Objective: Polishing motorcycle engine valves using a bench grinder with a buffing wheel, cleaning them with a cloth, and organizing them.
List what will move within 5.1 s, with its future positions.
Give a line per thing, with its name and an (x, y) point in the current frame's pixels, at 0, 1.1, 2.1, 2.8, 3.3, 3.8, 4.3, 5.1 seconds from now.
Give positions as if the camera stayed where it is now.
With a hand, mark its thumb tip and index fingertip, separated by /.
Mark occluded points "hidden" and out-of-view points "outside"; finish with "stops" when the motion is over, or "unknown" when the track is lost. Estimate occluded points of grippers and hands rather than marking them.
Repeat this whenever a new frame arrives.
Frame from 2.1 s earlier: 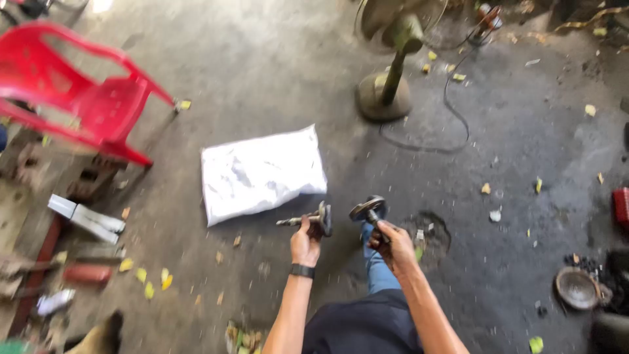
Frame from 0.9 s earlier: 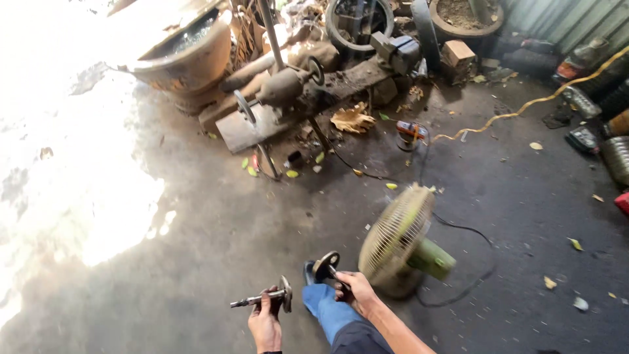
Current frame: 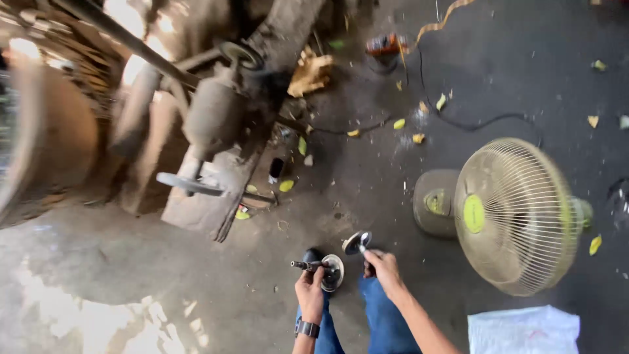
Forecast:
metal shaft with round disc head: (322, 269) (329, 201) (330, 174) (280, 69) (279, 66) (255, 51) (270, 68) (263, 64)
metal shaft with round disc head: (360, 246) (354, 165) stops
left hand: (321, 269)/(322, 264) (327, 195)/(329, 195) (318, 176)/(312, 175) (266, 82)/(262, 68) (269, 79)/(261, 66) (250, 67)/(247, 58) (260, 83)/(257, 67) (258, 78)/(254, 67)
right hand: (366, 254)/(365, 264) (351, 182)/(349, 181) (351, 181)/(343, 191) (298, 69)/(283, 76) (297, 65)/(288, 78) (262, 44)/(257, 55) (286, 67)/(283, 73) (273, 60)/(270, 69)

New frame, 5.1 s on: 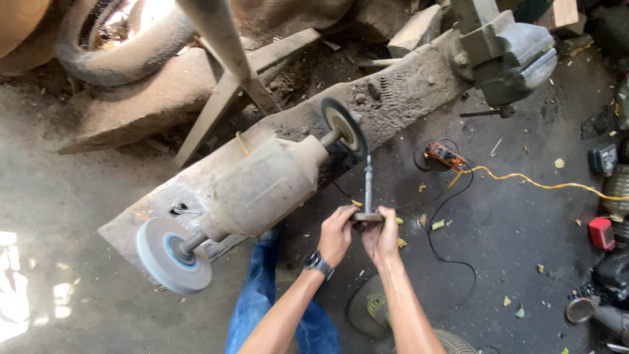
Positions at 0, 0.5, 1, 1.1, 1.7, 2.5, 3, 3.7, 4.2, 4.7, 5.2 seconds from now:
metal shaft with round disc head: (368, 205) (365, 158) (370, 215) (369, 218) (368, 192) (368, 163) (375, 218) (371, 201) (368, 168) (376, 207) (370, 166)
left hand: (349, 219)/(356, 206) (352, 170)/(349, 169) (350, 229)/(361, 217) (357, 236)/(369, 220) (351, 204)/(356, 191) (348, 170)/(348, 169) (359, 237)/(372, 220) (355, 217)/(359, 205) (353, 180)/(347, 170) (356, 219)/(364, 207) (354, 179)/(349, 170)
right hand: (382, 208)/(369, 214) (382, 154)/(369, 159) (386, 217)/(369, 218) (385, 222)/(371, 228) (383, 194)/(368, 196) (381, 159)/(366, 163) (392, 221)/(379, 223) (388, 204)/(373, 205) (383, 161)/(368, 168) (391, 207)/(375, 209) (385, 161)/(374, 171)

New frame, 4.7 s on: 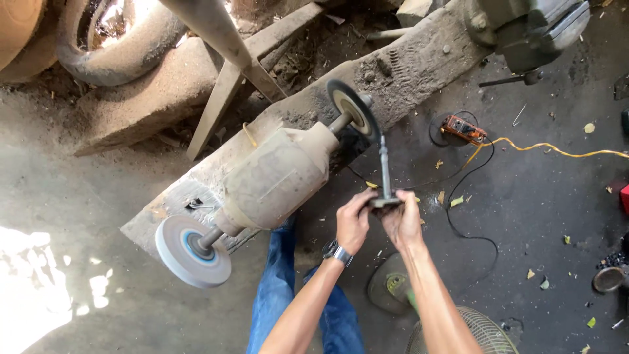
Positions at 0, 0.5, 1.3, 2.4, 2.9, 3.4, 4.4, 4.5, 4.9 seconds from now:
metal shaft with round disc head: (385, 191) (378, 148) (391, 192) (427, 219) (383, 124) (386, 119) (389, 109) (391, 112) (386, 109)
left hand: (366, 205)/(373, 192) (362, 162)/(357, 153) (387, 208)/(396, 194) (419, 233)/(408, 238) (371, 142)/(363, 143) (373, 135)/(364, 136) (374, 127)/(367, 130) (377, 127)/(364, 128) (374, 122)/(366, 130)
right hand: (401, 191)/(384, 193) (394, 142)/(383, 153) (400, 195)/(393, 199) (436, 232)/(441, 211) (392, 122)/(398, 125) (390, 128)/(390, 121) (400, 127)/(398, 120) (394, 124)/(395, 107) (386, 131)/(391, 106)

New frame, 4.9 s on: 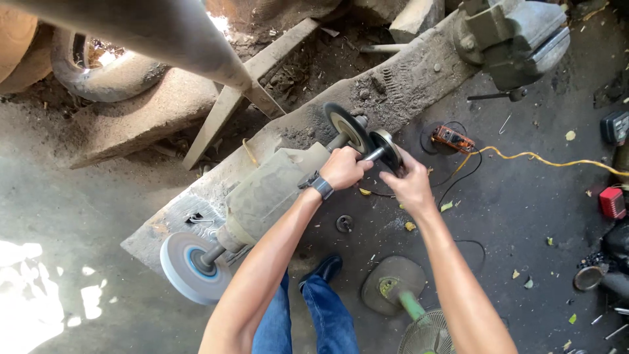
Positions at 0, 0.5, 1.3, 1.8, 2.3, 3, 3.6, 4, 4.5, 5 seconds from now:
metal shaft with round disc head: (380, 151) (379, 208) (366, 181) (382, 178) (372, 190) (373, 187) (372, 182) (347, 177) (378, 182) (356, 177)
left hand: (369, 163)/(362, 169) (371, 199)/(367, 216) (355, 174)/(352, 168) (372, 171)/(366, 171) (358, 185)/(355, 174) (358, 186)/(355, 177) (360, 180)/(356, 171) (339, 184)/(339, 178) (360, 188)/(369, 188) (341, 182)/(352, 178)
right hand: (381, 174)/(385, 149) (393, 209)/(391, 206) (365, 173)/(375, 178) (381, 176)/(380, 182) (365, 193)/(366, 198) (369, 192)/(370, 198) (366, 187)/(371, 192) (341, 184)/(340, 190) (369, 193)/(372, 180) (340, 186)/(353, 168)

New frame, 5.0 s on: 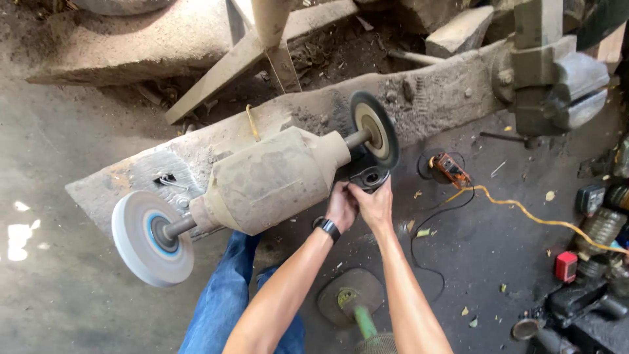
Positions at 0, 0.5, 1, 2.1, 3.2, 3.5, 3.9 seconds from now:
metal shaft with round disc head: (369, 180) (381, 189) (381, 176) (386, 180) (373, 178) (390, 180) (369, 175)
left hand: (348, 181)/(360, 180) (357, 198)/(365, 201) (359, 179)/(369, 178) (378, 183)/(382, 181) (377, 197)/(370, 183) (389, 197)/(385, 179) (367, 191)/(367, 177)
right hand: (352, 185)/(372, 168) (369, 199)/(378, 186) (368, 182)/(372, 177) (411, 175)/(389, 167) (376, 184)/(374, 174) (390, 188)/(394, 172) (364, 185)/(376, 170)

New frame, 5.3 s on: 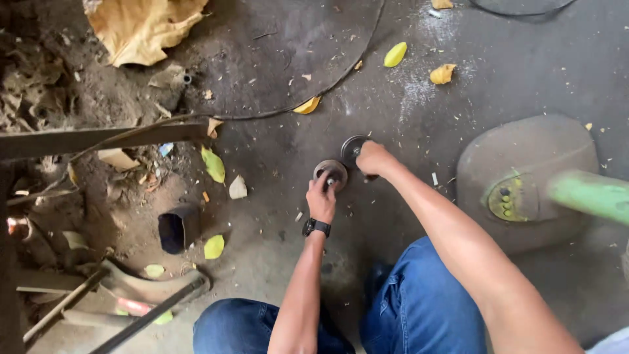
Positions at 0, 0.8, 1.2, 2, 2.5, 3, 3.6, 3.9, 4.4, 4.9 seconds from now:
metal shaft with round disc head: (358, 154) (332, 141) (332, 141) hidden hidden hidden hidden hidden hidden hidden
metal shaft with round disc head: (330, 176) outside hidden hidden hidden hidden hidden hidden hidden hidden
left hand: (333, 181)/(325, 168) outside unknown

